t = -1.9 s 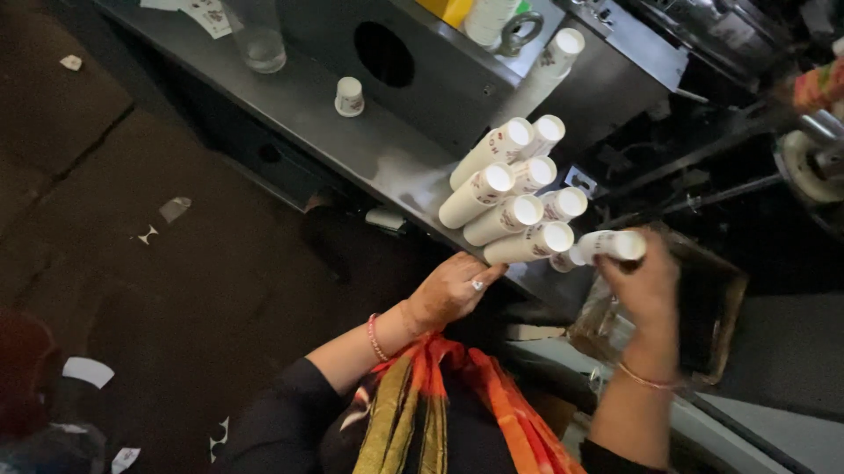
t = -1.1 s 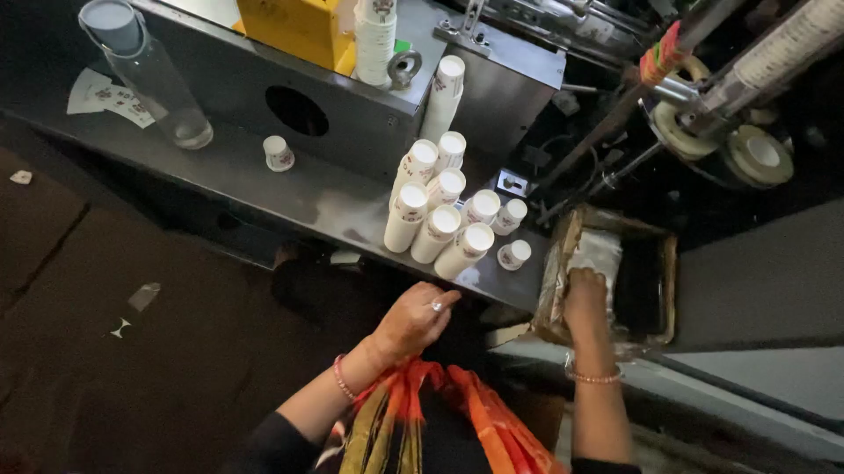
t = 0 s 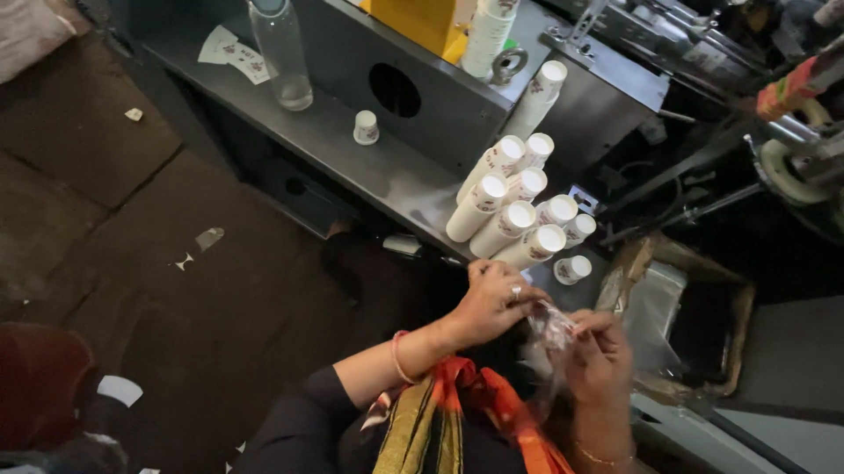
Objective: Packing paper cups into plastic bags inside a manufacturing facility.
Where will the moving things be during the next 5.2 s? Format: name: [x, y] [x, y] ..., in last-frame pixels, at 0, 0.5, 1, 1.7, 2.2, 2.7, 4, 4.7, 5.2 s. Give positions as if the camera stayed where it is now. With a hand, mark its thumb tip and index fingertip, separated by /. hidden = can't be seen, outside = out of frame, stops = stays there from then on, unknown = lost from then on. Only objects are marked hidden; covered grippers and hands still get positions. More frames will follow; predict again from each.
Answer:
tall stack of white paper cups: [531, 250] [531, 250] [525, 271] [495, 364] [655, 466] hidden hidden hidden hidden
clear plastic bag: [550, 342] [527, 365] [547, 270] [506, 357] [653, 457] hidden hidden hidden hidden
clear plastic bag: hidden hidden hidden hidden hidden [637, 316] [653, 347] [589, 318] [507, 343]
left hand: [539, 310]/[548, 299] [531, 344]/[531, 342] [489, 270]/[492, 270] [536, 334]/[546, 320] [550, 301]/[552, 300] [527, 295]/[529, 295] [649, 316]/[655, 298] [573, 297]/[577, 294] [513, 313]/[518, 310]
right hand: [574, 325]/[570, 322] [534, 295]/[535, 298] [532, 268]/[534, 258] [570, 311]/[573, 302] [641, 417]/[644, 413] [648, 301]/[647, 283] [662, 339]/[643, 335] [607, 320]/[603, 316] [562, 227]/[574, 213]

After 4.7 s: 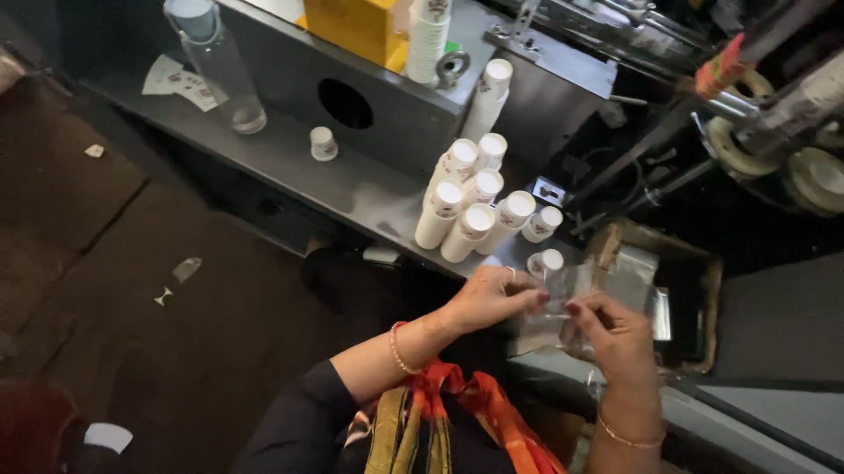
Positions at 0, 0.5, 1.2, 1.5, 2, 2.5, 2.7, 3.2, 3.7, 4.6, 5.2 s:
tall stack of white paper cups: [506, 221] [501, 221] [489, 251] [489, 251] [489, 251] [494, 256] [495, 248] [497, 240] [497, 240] [497, 240] [498, 256]
clear plastic bag: [559, 309] [481, 344] [494, 351] [506, 363] [518, 336] [544, 262] [546, 264] [536, 241] [523, 314] [528, 258] [540, 256]
left hand: [539, 291]/[544, 287] [484, 313]/[489, 309] [491, 327]/[508, 307] [480, 319]/[488, 318] [494, 323]/[496, 318] [456, 282]/[460, 282] [466, 274]/[471, 272] [481, 239]/[494, 251] [471, 274]/[486, 278] [483, 245]/[489, 247] [470, 255]/[475, 262]
right hand: [577, 309]/[574, 305] [522, 222]/[531, 208] [502, 324]/[501, 300] [518, 322]/[510, 328] [519, 280]/[517, 286] [520, 242]/[517, 228] [517, 245]/[520, 224] [531, 230]/[529, 222] [522, 298]/[515, 297] [529, 222]/[525, 211] [540, 232]/[535, 230]

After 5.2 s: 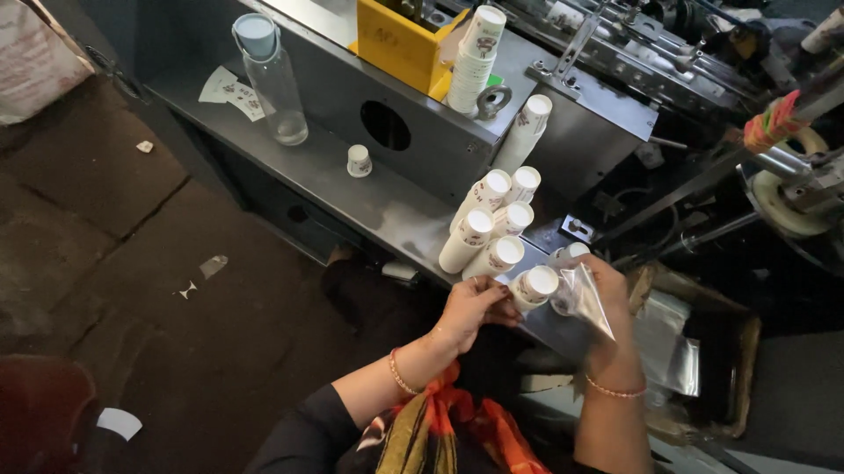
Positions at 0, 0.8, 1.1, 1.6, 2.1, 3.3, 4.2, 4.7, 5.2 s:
tall stack of white paper cups: [530, 288] [513, 308] [500, 358] [531, 418] outside hidden hidden hidden hidden
clear plastic bag: [572, 292] [518, 306] [497, 364] [538, 404] outside hidden hidden hidden hidden
clear plastic bag: hidden hidden hidden hidden hidden [668, 343] [668, 340] [640, 382] [545, 376]
left hand: [502, 284]/[506, 291] [487, 305]/[491, 310] [497, 307]/[498, 302] [546, 400]/[564, 366] [544, 354]/[546, 350] [538, 349]/[536, 348] [554, 345]/[550, 344] [638, 358]/[630, 347] [542, 348]/[543, 347]
right hand: [574, 267]/[568, 265] [531, 303]/[530, 292] [524, 304]/[526, 296] [603, 347]/[608, 349] [658, 470]/[668, 468] [707, 344]/[713, 348] [710, 339]/[698, 336] [655, 364]/[635, 358] [564, 369]/[559, 366]

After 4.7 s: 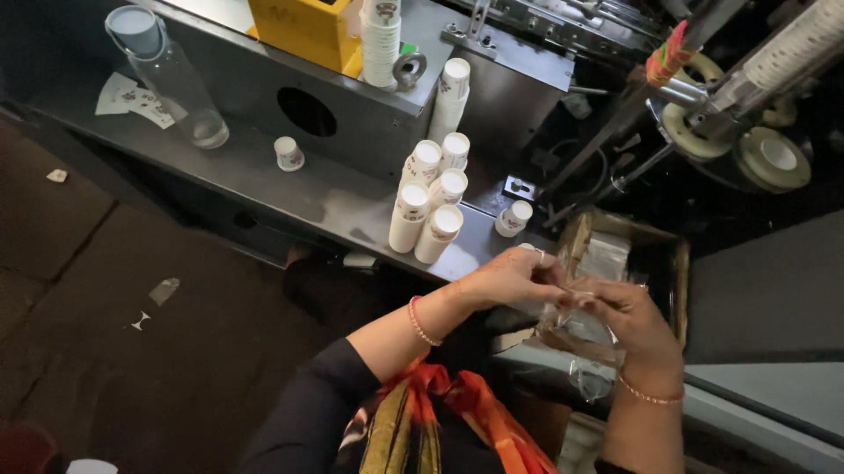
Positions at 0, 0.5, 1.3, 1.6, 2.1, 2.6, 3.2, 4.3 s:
tall stack of white paper cups: [448, 188] [448, 188] [462, 217] [458, 229] [446, 257] [454, 251] [445, 246] [445, 246]
clear plastic bag: [574, 320] [486, 332] [432, 352] [440, 312] [440, 310] [446, 289] [422, 315] [427, 330]
left hand: [567, 298]/[560, 289] [477, 305]/[480, 305] [430, 305]/[429, 305] [438, 294]/[437, 294] [434, 285]/[433, 287] [443, 237]/[440, 235] [419, 286]/[429, 280] [429, 311]/[435, 307]
right hand: [585, 300]/[569, 298] [504, 322]/[498, 320] [474, 224]/[480, 209] [483, 239]/[486, 223] [472, 263]/[487, 237] [475, 266]/[482, 234] [502, 267]/[502, 232] [538, 235]/[551, 222]

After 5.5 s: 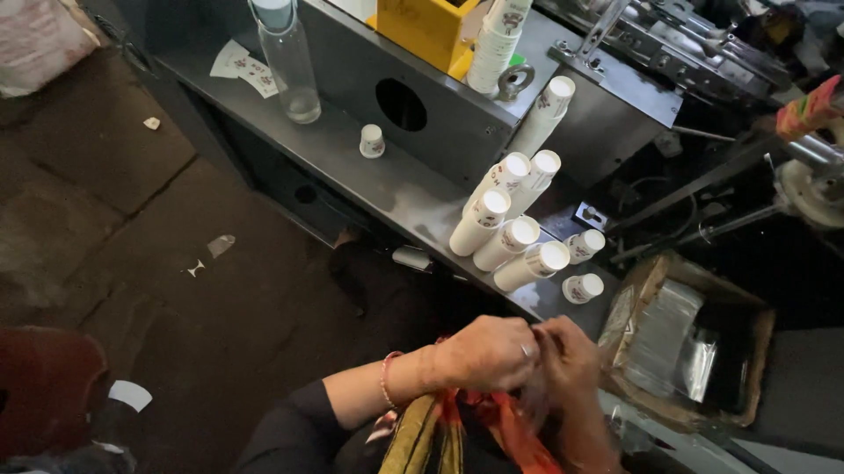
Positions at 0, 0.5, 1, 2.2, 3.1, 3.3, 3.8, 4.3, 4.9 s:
tall stack of white paper cups: [530, 266] [530, 266] [509, 345] hidden hidden hidden hidden hidden hidden
clear plastic bag: [533, 388] [554, 298] [507, 355] hidden hidden hidden hidden hidden hidden
clear plastic bag: hidden hidden hidden hidden [670, 350] [654, 355] [569, 393] [552, 360] [540, 297]
left hand: [528, 367]/[519, 362] [523, 266]/[532, 264] [510, 290]/[513, 283] [543, 318]/[547, 318] [631, 327]/[632, 305] [651, 366]/[658, 339] [592, 326]/[595, 317] [539, 322]/[545, 324] [515, 288]/[520, 290]
right hand: [532, 331]/[535, 331] [581, 247]/[579, 247] [545, 293]/[542, 287] [676, 386]/[673, 382] [694, 345]/[675, 343] [656, 348]/[640, 353] [667, 407]/[612, 391] [592, 332]/[588, 336] [543, 261]/[540, 268]

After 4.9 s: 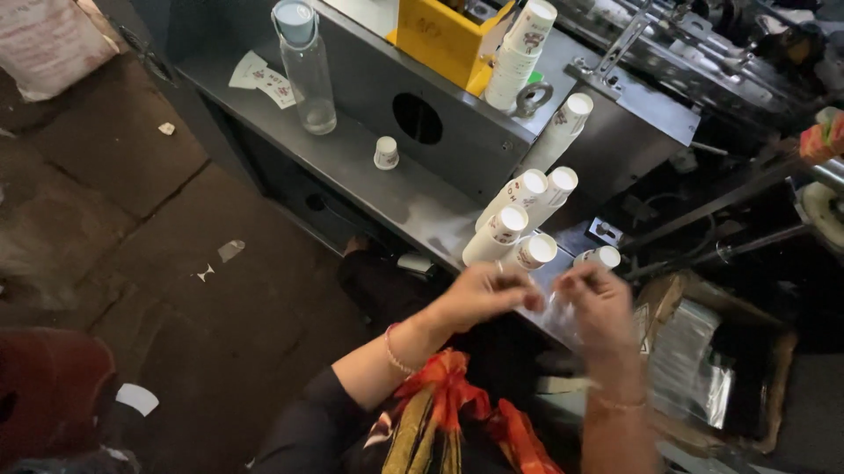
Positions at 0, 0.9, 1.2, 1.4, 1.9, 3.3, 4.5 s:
tall stack of white paper cups: [526, 255] [520, 368] [511, 388] [556, 404] hidden hidden hidden
tall stack of white paper cups: [551, 195] [551, 195] [551, 195] [551, 195] [551, 195] [551, 202] [522, 250]
clear plastic bag: [557, 311] [523, 356] [516, 387] [568, 400] hidden hidden hidden
clear plastic bag: hidden hidden hidden hidden hidden [507, 394] [546, 380]
left hand: [531, 300]/[536, 303] [539, 288]/[546, 287] [550, 375]/[548, 355] [575, 394]/[588, 377] outside [507, 332]/[496, 329] [513, 312]/[525, 311]
right hand: [561, 275]/[557, 281] [549, 322]/[540, 313] [582, 359]/[586, 353] [579, 420]/[589, 408] [667, 382]/[666, 354] [533, 231]/[552, 206] [559, 342]/[546, 341]

